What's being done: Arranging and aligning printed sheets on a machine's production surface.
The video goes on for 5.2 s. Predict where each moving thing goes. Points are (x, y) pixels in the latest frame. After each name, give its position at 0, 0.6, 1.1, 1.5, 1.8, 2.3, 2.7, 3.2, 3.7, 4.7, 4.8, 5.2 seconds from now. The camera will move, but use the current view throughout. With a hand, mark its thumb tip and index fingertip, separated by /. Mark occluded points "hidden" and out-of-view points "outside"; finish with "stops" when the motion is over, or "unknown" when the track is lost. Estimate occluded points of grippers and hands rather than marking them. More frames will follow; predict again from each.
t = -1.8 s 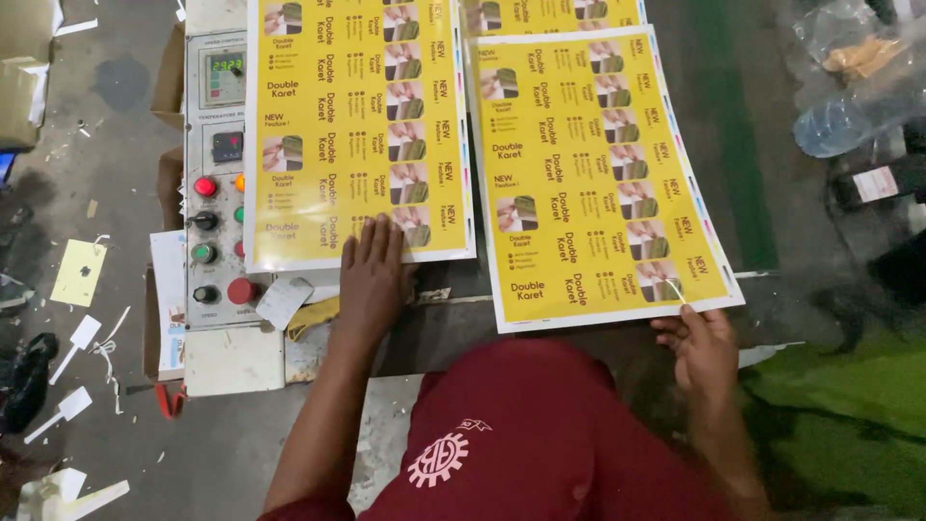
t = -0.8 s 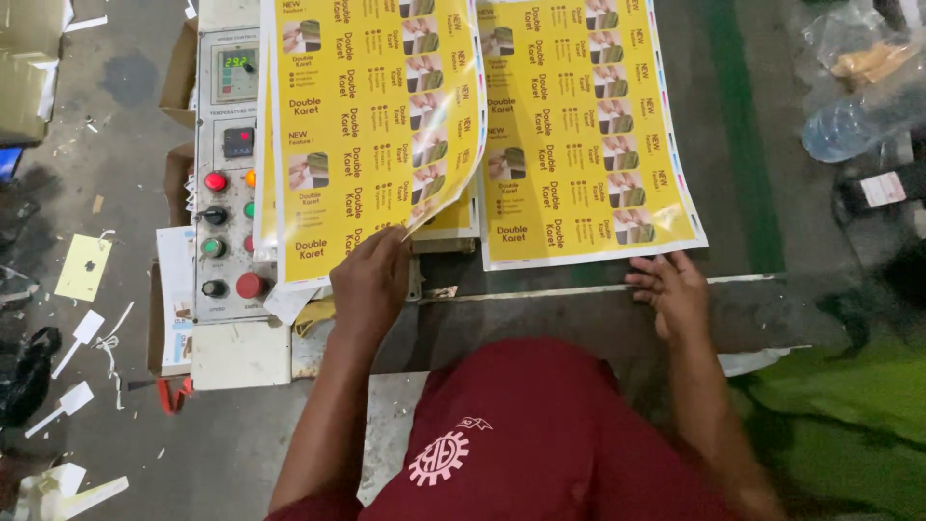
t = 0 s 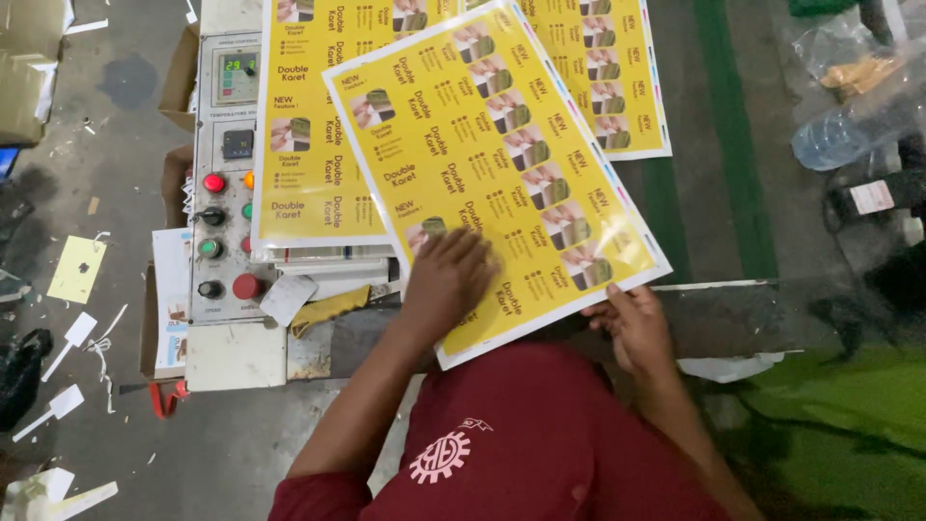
yellow printed sheet: (495, 181) (602, 183) (597, 171) (589, 103) (589, 103) (589, 103) (589, 103) (589, 103) hidden hidden hidden hidden
yellow printed sheet: (318, 123) (318, 123) (377, 122) (385, 137) (433, 162) (528, 170) (596, 183) (593, 184) (581, 123) (635, 52) stops
yellow printed sheet: hidden hidden (372, 118) (372, 118) (372, 118) (372, 118) (372, 118) (387, 120) (380, 121) (540, 169) (570, 170) (610, 187)
yellow printed sheet: hidden hidden hidden hidden hidden hidden hidden (446, 217) (446, 217) (446, 217) (446, 217) (376, 119)
left hand: (491, 269)/(486, 246) (410, 257)/(405, 228) (393, 233)/(394, 224) (424, 255)/(423, 247) (511, 290)/(513, 279) (447, 235)/(442, 226) (435, 278)/(404, 224) (393, 231)/(387, 232) (355, 226)/(358, 224) (452, 286)/(438, 243) (427, 289)/(417, 238) (379, 221)/(382, 217)
right hand: (613, 290)/(608, 281) (686, 320)/(687, 317) (659, 307)/(659, 302) (640, 286)/(641, 268) (563, 303)/(559, 278) (644, 289)/(642, 287) (688, 316)/(688, 312) (670, 318)/(668, 315) (651, 255)/(653, 246) (656, 288)/(653, 285) (677, 296)/(675, 293) (698, 321)/(695, 317)

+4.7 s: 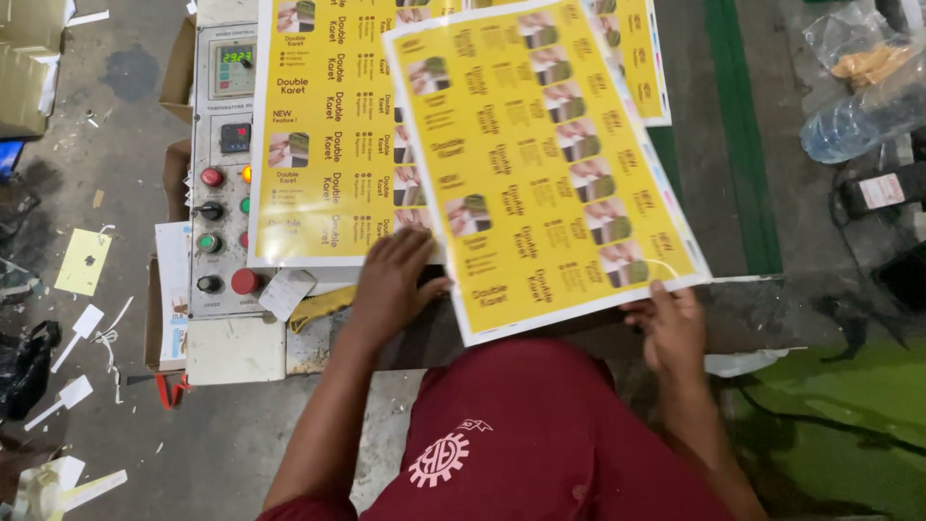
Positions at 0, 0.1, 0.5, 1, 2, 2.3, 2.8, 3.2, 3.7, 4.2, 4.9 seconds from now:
yellow printed sheet: (538, 166) (568, 168) (609, 184) (589, 161) (578, 17) (578, 17) (578, 17) (578, 17) (578, 17) (578, 17) hidden
yellow printed sheet: (340, 127) (340, 127) (371, 117) (380, 126) (511, 172) (605, 181) (627, 198) (605, 187) outside stops
yellow printed sheet: hidden hidden (441, 212) (441, 212) (441, 212) (441, 212) (381, 128) (399, 154) (370, 165) (376, 218) (561, 194)
left hand: (451, 283)/(437, 241) (427, 287)/(417, 236) (378, 219)/(381, 215) (385, 222)/(388, 220) (478, 276)/(477, 259) (425, 269)/(409, 226) (377, 227)/(379, 226) (381, 246)/(383, 241) (418, 264)/(418, 261) (476, 326)/(476, 303) (405, 249)/(392, 220)
right hand: (657, 286)/(654, 283) (678, 294)/(676, 291) (699, 319)/(697, 315) (666, 284)/(664, 279) (621, 280)/(618, 276) (696, 296)/(694, 292) (692, 313)/(689, 311) (641, 295)/(638, 292) (597, 284)/(597, 266) (530, 299)/(525, 293) (645, 307)/(645, 300)

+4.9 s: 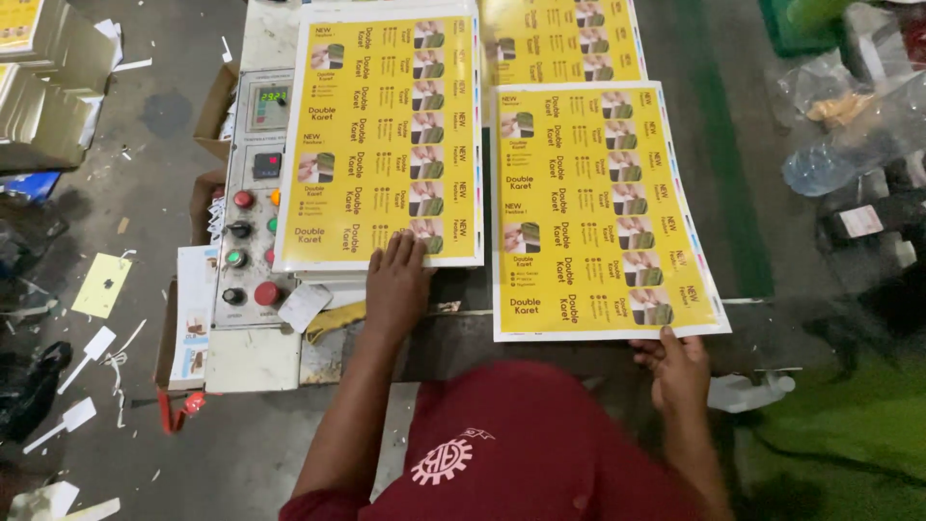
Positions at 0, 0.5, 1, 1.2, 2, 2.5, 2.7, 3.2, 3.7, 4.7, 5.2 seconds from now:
yellow printed sheet: (600, 210) (626, 205) (620, 147) (647, 12) (647, 12) (647, 12) (647, 12) (647, 12) hidden hidden hidden
yellow printed sheet: (383, 142) (390, 138) (400, 137) (420, 140) (624, 193) (650, 205) (648, 195) (693, 112) stops
yellow printed sheet: hidden (508, 210) (508, 210) (508, 210) (508, 210) (453, 125) (460, 127) (457, 140) (512, 200) (623, 213) (601, 176)
yellow printed sheet: hidden hidden hidden hidden hidden (464, 224) (464, 224) (464, 224) (464, 224) (403, 131) (414, 136)
left hand: (433, 268)/(422, 240) (390, 230)/(396, 227) (384, 237)/(389, 232) (432, 257)/(433, 253) (463, 273)/(438, 234) (411, 241)/(412, 233) (414, 233)/(413, 227) (430, 246)/(430, 244) (561, 325)/(559, 301) (418, 240)/(418, 228) (416, 229)/(417, 227)
right hand: (667, 329)/(666, 323) (658, 333)/(655, 326) (640, 264)/(647, 255) (610, 285)/(610, 271) (653, 315)/(648, 310) (672, 338)/(670, 331) (662, 328)/(660, 321) (644, 279)/(651, 269) (569, 302)/(559, 300) (685, 338)/(684, 335) (655, 290)/(653, 286)

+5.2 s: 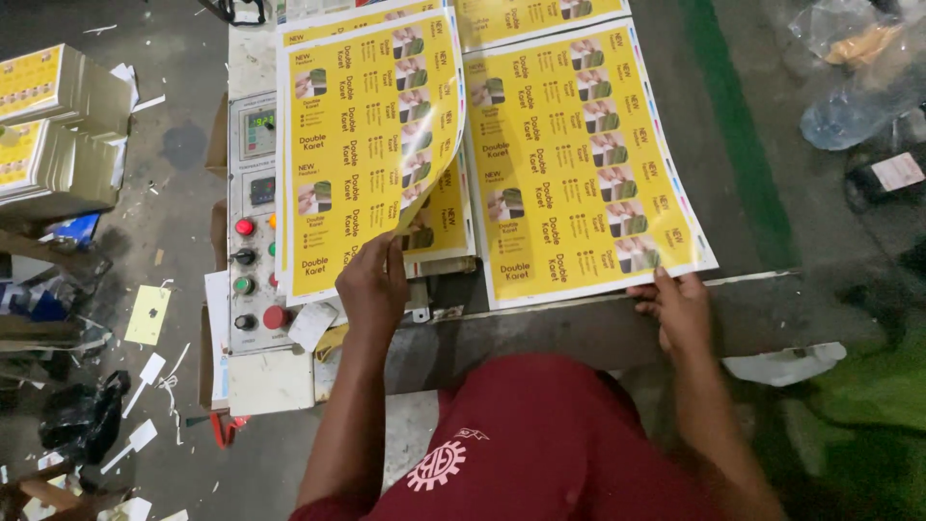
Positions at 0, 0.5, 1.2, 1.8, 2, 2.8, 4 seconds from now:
yellow printed sheet: (582, 162) (550, 38) (550, 38) (550, 38) (550, 38) hidden hidden
yellow printed sheet: (370, 152) (440, 201) (584, 202) (598, 205) (592, 197) (583, 101) (583, 101)
yellow printed sheet: (441, 229) (441, 229) (441, 229) (374, 150) (378, 154) (443, 196) (609, 202)
yellow printed sheet: hidden hidden hidden (445, 234) (445, 234) (445, 234) (376, 149)
left hand: (395, 239)/(397, 238) (534, 306)/(531, 300) (455, 283)/(420, 236) (399, 238)/(400, 239) (404, 246)/(405, 245) (536, 304)/(534, 297) (395, 245)/(390, 248)
right hand: (664, 272)/(663, 267) (570, 313)/(568, 292) (693, 310)/(690, 306) (700, 326)/(695, 324) (686, 317)/(682, 314) (567, 312)/(561, 290) (696, 330)/(693, 324)

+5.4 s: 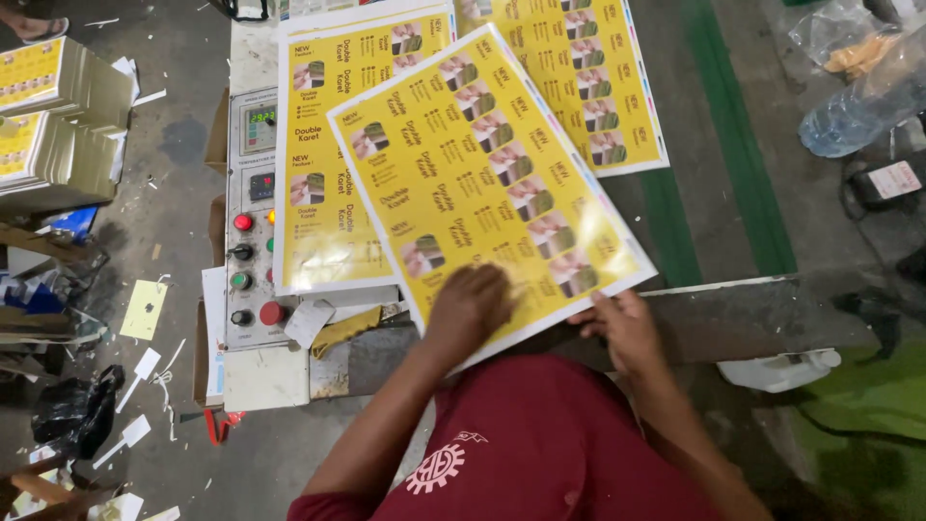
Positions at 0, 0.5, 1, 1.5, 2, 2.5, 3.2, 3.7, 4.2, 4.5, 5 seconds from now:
yellow printed sheet: (489, 195) (607, 200) (594, 197) (573, 149) (540, 31) (540, 31) (540, 31) (540, 31) hidden hidden hidden
yellow printed sheet: (330, 156) (330, 156) (379, 154) (376, 163) (453, 204) (573, 191) (595, 204) (577, 153) (574, 94) stops
yellow printed sheet: hidden hidden (441, 230) (441, 230) (441, 230) (441, 230) (377, 156) (376, 160) (445, 202) (485, 203) (585, 201)
left hand: (510, 302)/(507, 284) (411, 278)/(407, 253) (388, 245)/(389, 244) (395, 262)/(398, 260) (536, 326)/(533, 311) (438, 269)/(410, 232) (392, 241)/(396, 238) (406, 252)/(408, 254) (535, 318)/(536, 302) (490, 284)/(487, 270) (437, 285)/(414, 245)
right hand: (597, 296)/(591, 290) (697, 322)/(696, 316) (680, 324)/(678, 318) (651, 280)/(655, 267) (562, 309)/(556, 298) (670, 311)/(667, 303) (685, 330)/(683, 323) (662, 279)/(671, 265) (560, 306)/(554, 302) (611, 296)/(606, 290) (705, 314)/(702, 309)

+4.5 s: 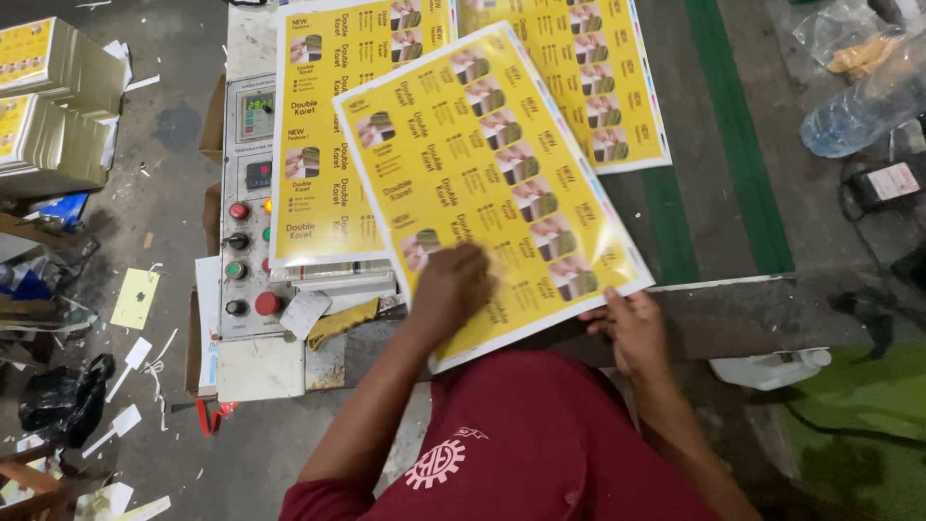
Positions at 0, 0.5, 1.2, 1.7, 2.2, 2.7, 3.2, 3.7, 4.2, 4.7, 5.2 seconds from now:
yellow printed sheet: (492, 195) (591, 196) (593, 185) (543, 22) (543, 22) (543, 22) (543, 22) (543, 22) hidden hidden hidden
yellow printed sheet: (321, 145) (321, 145) (381, 143) (399, 168) (484, 185) (594, 196) (601, 198) (579, 148) (485, 32) stops
yellow printed sheet: hidden hidden (292, 165) (292, 165) (292, 165) (292, 165) (372, 139) (372, 149) (443, 194) (554, 224) (563, 214)
yellow printed sheet: hidden hidden hidden hidden hidden hidden (446, 222) (446, 222) (446, 222) (446, 222) (310, 162)
left hand: (491, 278)/(488, 264) (438, 278)/(415, 237) (401, 236)/(401, 230) (456, 278)/(457, 274) (519, 298)/(518, 281) (443, 282)/(412, 237) (401, 239)/(401, 230) (415, 250)/(414, 245) (534, 317)/(533, 304) (480, 258)/(451, 217) (388, 258)/(396, 244)
right hand: (611, 292)/(606, 286) (704, 312)/(701, 307) (683, 303)/(680, 298) (634, 286)/(636, 269) (595, 292)/(588, 290) (698, 305)/(696, 304) (697, 318)/(694, 315) (665, 264)/(665, 255) (555, 312)/(551, 300) (619, 273)/(616, 260) (688, 299)/(685, 288)

